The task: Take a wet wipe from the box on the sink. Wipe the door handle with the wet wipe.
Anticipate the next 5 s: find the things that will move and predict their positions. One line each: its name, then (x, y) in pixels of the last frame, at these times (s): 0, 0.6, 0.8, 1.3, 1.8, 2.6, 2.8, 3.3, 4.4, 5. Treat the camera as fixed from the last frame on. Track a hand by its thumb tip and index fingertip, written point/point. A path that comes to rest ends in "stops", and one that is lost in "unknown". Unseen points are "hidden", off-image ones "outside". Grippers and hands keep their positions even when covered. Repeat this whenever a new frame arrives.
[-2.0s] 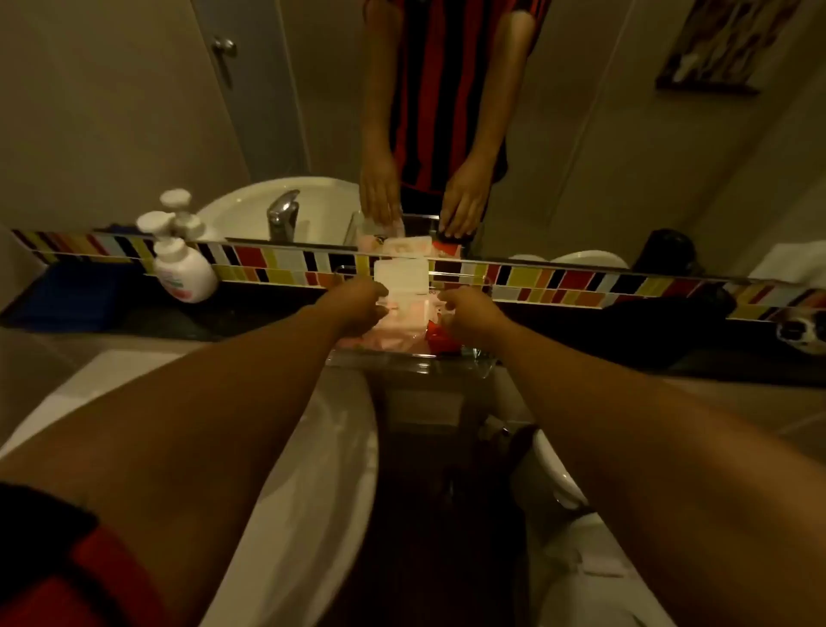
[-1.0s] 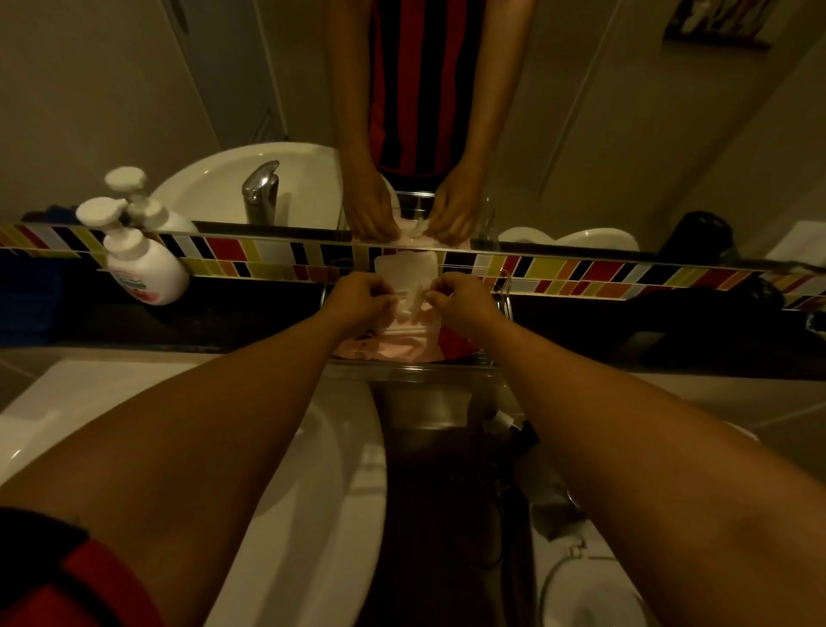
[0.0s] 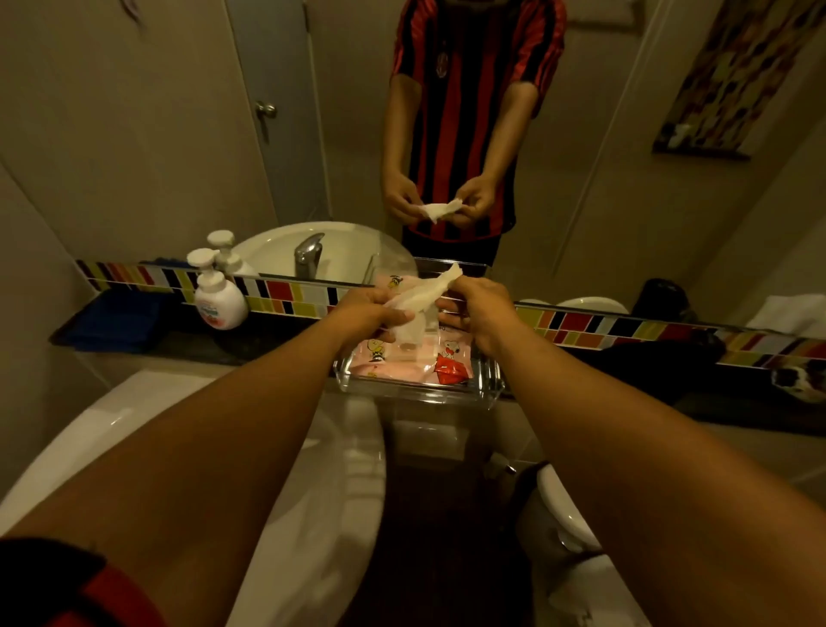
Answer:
white wet wipe: (421, 297) (279, 380) (132, 433) outside hidden hidden hidden hidden hidden hidden
left hand: (412, 315)/(409, 304) (256, 389)/(242, 374) (82, 447)/(99, 427) unknown
right hand: (450, 286)/(443, 286) (318, 362)/(317, 356) (173, 389)/(183, 391) outside unknown

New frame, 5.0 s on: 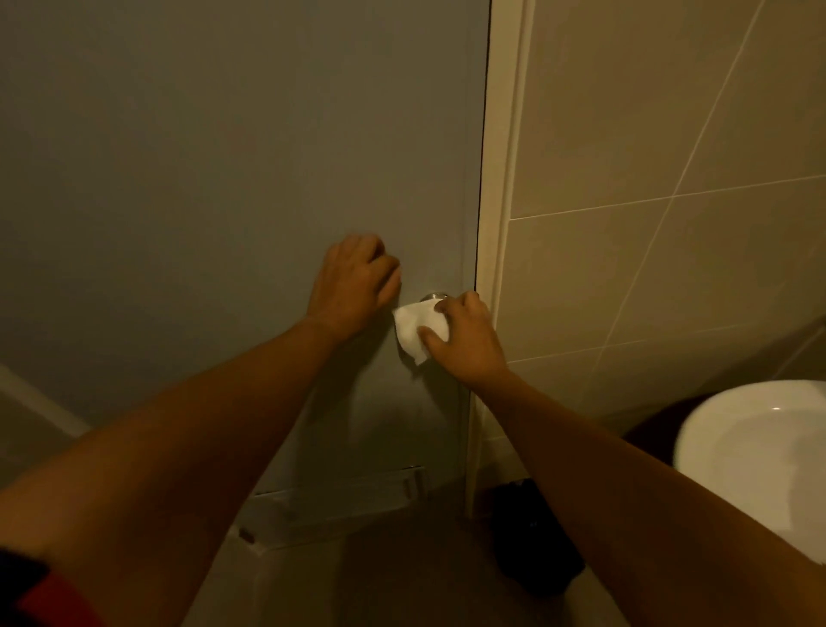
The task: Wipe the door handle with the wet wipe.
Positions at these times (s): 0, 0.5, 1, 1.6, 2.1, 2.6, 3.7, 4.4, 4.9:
white wet wipe: (418, 326) (427, 322) (438, 319) (433, 321) (441, 311) (421, 319) (434, 321) stops
left hand: (395, 269)/(386, 267) (395, 248)/(419, 206) (398, 251)/(424, 209) (402, 257)/(425, 211) stops
right hand: (422, 327)/(438, 303) (419, 328)/(433, 311) (416, 315)/(445, 310) (415, 334)/(427, 308) (423, 322)/(458, 290) (417, 333)/(425, 314) (416, 335)/(424, 311) (424, 311)/(446, 307) (419, 345)/(419, 316)

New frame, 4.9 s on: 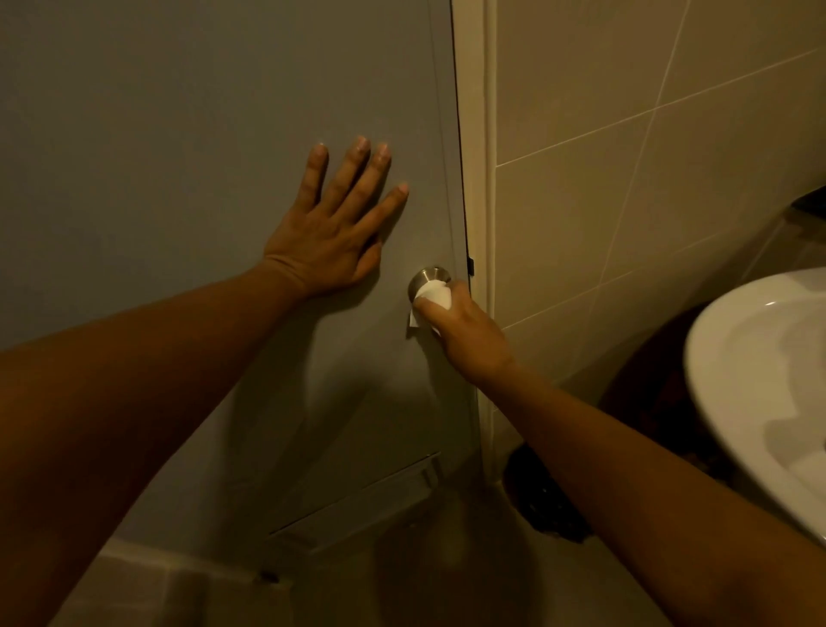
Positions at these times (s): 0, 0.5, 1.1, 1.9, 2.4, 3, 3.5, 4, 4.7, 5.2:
white wet wipe: (432, 301) (430, 308) (422, 307) (457, 303) (448, 287) (445, 286) (451, 290) (441, 299) (436, 306) (446, 287)
left hand: (386, 236)/(404, 173) (386, 234)/(405, 174) (385, 234)/(405, 172) (439, 281)/(428, 268) (462, 286)/(441, 274) (461, 290)/(447, 280) (461, 307)/(452, 287) (473, 296)/(426, 286) (421, 304)/(414, 299) (435, 300)/(431, 287)
right hand: (422, 331)/(416, 298) (417, 303)/(435, 285) (424, 323)/(419, 293) (477, 333)/(468, 282) (504, 247)/(468, 208) (474, 200)/(431, 169) (472, 202)/(431, 170) (488, 238)/(444, 217) (452, 282)/(443, 277) (474, 291)/(459, 275)

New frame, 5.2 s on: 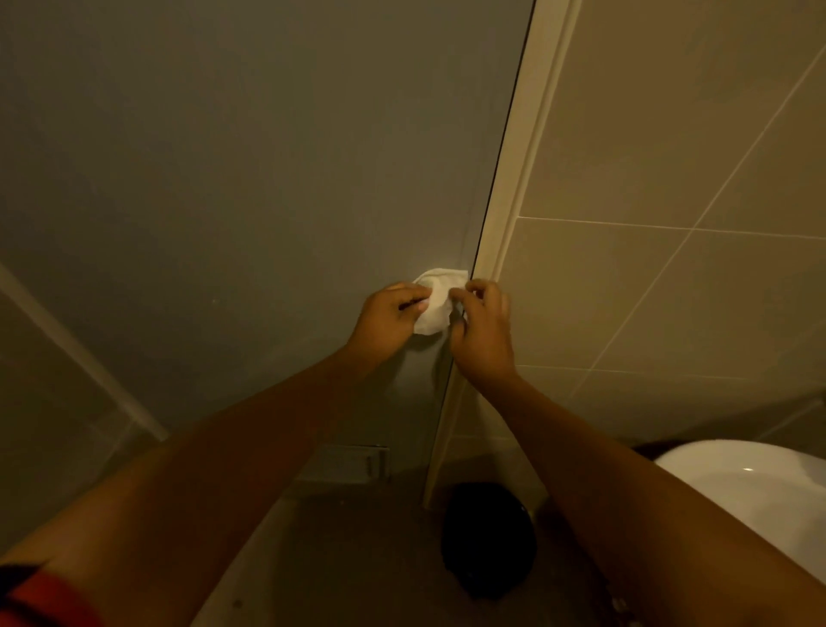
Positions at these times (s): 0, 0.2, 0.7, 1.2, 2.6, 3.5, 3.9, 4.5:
left hand: (421, 305)/(425, 293) (421, 313)/(426, 294) (420, 324)/(420, 291) (427, 327)/(423, 291) (422, 324)/(414, 300) (420, 324)/(414, 304) (419, 318)/(428, 295) (407, 315)/(409, 309)
right hand: (457, 313)/(452, 294) (468, 312)/(467, 294) (446, 327)/(443, 301) (425, 323)/(440, 300) (430, 320)/(438, 296) (427, 317)/(427, 289) (431, 331)/(430, 342) (453, 327)/(454, 330)

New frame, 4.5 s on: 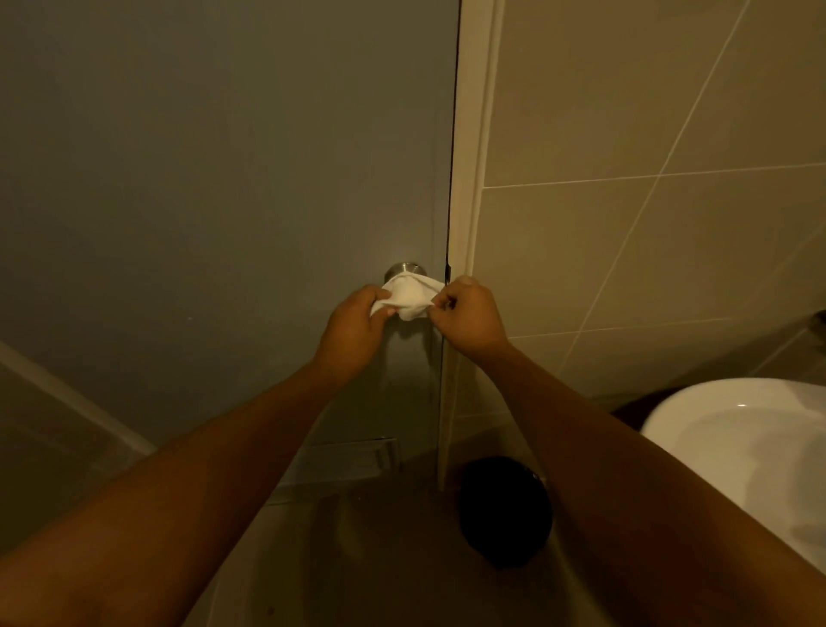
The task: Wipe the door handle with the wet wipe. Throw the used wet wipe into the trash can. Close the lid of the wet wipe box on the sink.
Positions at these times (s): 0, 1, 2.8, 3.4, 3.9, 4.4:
white wet wipe: (408, 295) (490, 347) (504, 508) (502, 534) stops
left hand: (387, 304)/(389, 298) (461, 353)/(473, 353) (489, 481)/(487, 482) (519, 426)/(503, 430) (603, 350)/(583, 333) outside
right hand: (436, 310)/(437, 312) (532, 357)/(530, 357) (522, 506)/(522, 502) (556, 446)/(558, 437) (677, 384)/(694, 359) outside

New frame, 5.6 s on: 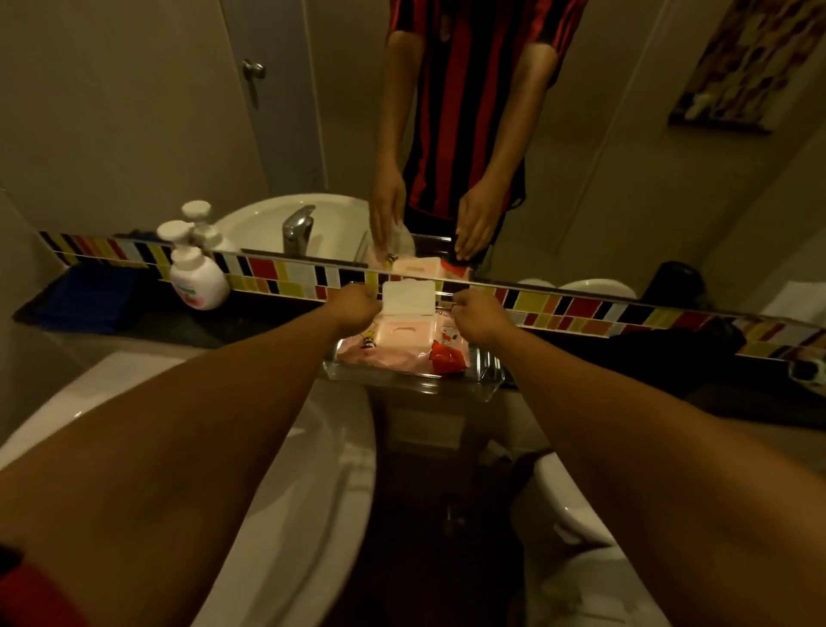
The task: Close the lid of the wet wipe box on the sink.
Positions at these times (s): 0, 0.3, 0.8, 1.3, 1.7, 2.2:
white flip lid of the pink wet wipe pack: (409, 297) (409, 296) (404, 321) (406, 331) stops
left hand: (379, 304)/(376, 310) (380, 307)/(387, 301) (381, 306)/(385, 312) (391, 328)/(394, 315) (391, 333)/(381, 310) (379, 317)/(381, 312)
right hand: (457, 310)/(450, 310) (440, 309)/(430, 307) (439, 315)/(424, 318) (419, 344)/(426, 337) (421, 344)/(425, 321) (420, 334)/(425, 316)

